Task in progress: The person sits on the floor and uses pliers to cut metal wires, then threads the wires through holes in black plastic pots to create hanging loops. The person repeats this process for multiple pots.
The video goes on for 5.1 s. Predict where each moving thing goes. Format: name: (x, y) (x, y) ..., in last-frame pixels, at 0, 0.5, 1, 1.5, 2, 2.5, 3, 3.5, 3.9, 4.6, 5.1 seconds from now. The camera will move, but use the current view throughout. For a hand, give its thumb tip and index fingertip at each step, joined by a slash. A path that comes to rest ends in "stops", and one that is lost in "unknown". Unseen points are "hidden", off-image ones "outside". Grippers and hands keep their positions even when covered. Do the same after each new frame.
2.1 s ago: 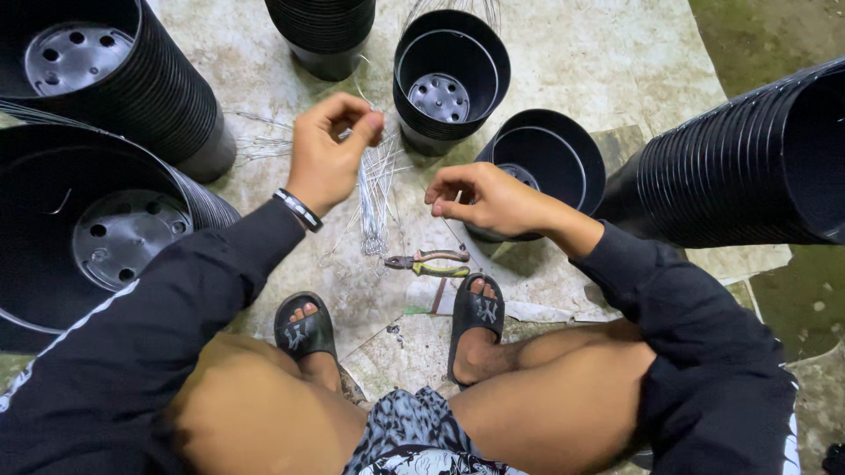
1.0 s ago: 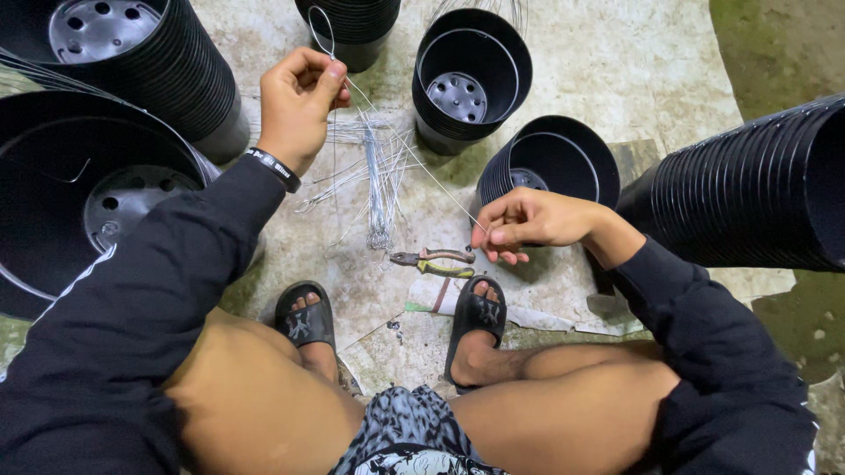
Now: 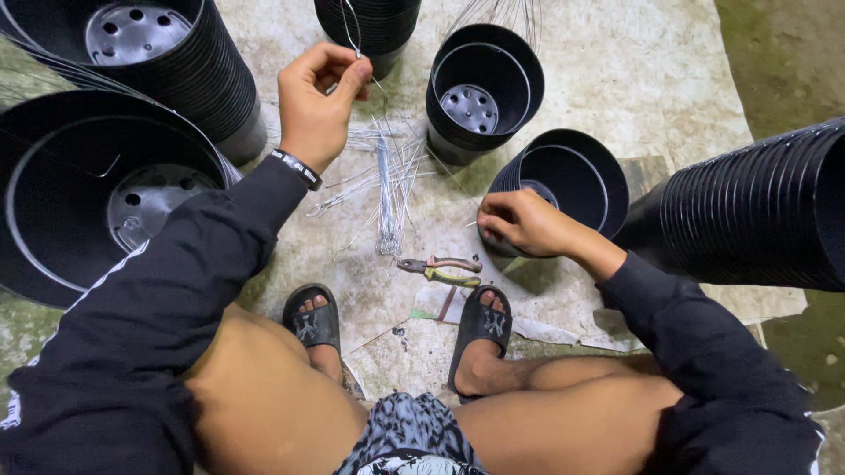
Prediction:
looped metal wire hanger: (385, 106) (509, 112) (692, 85) outside (751, 10) outside (628, 28) (619, 51) (607, 64) (546, 130) (366, 77)
black plastic pot: (565, 186) (565, 186) (570, 196) (575, 197) (587, 148) (435, 250) (454, 292) (454, 292) (444, 284) (428, 283) (456, 265)
left hand: (365, 65)/(362, 68) (366, 79)/(344, 33) (534, 235)/(550, 220) (543, 232)/(543, 230) (508, 203)/(525, 203) (402, 365)/(433, 342) (382, 295)/(389, 268) (348, 168)/(369, 180) (372, 161)/(386, 137) (370, 197)/(370, 197) (402, 175)/(403, 179)
right hand: (482, 222)/(489, 222) (526, 202)/(520, 206) (653, 151)/(644, 153) (790, 250)/(773, 250) (693, 100)/(681, 104) (560, 137)/(553, 143) (583, 210)/(577, 214) (570, 217)/(567, 223) (573, 231)/(569, 238) (569, 209)/(563, 213) (560, 229)/(558, 229)

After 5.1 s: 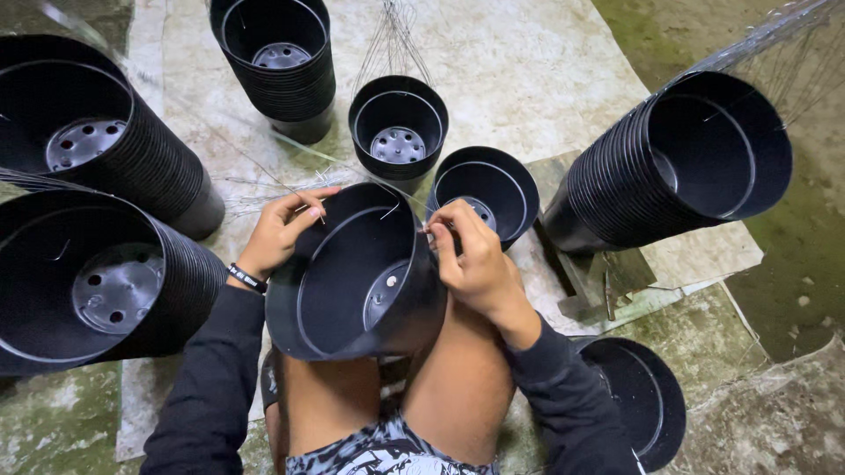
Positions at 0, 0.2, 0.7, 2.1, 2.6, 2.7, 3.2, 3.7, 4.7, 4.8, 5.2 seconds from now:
looped metal wire hanger: (251, 137) (245, 123) (245, 135) (400, 91) (380, 77) (376, 73) (379, 81) (353, 60) (254, 116) stops
black plastic pot: (357, 273) (361, 270) (360, 271) (337, 260) (339, 260) (339, 259) (336, 256) (326, 263) (333, 255) stops
left hand: (317, 212)/(320, 216) (323, 209)/(325, 215) (324, 207)/(328, 213) (276, 205)/(273, 209) (281, 202)/(279, 205) (281, 202)/(278, 205) (271, 204)/(269, 209) (250, 192)/(255, 193) (277, 237)/(273, 230) stops
right hand: (438, 223)/(436, 224) (437, 222)/(436, 222) (435, 223)/(434, 223) (409, 210)/(412, 201) (392, 202)/(409, 195) (391, 202)/(408, 201) (390, 186)/(409, 194) (267, 332)/(248, 289) (412, 263)/(407, 243) stops

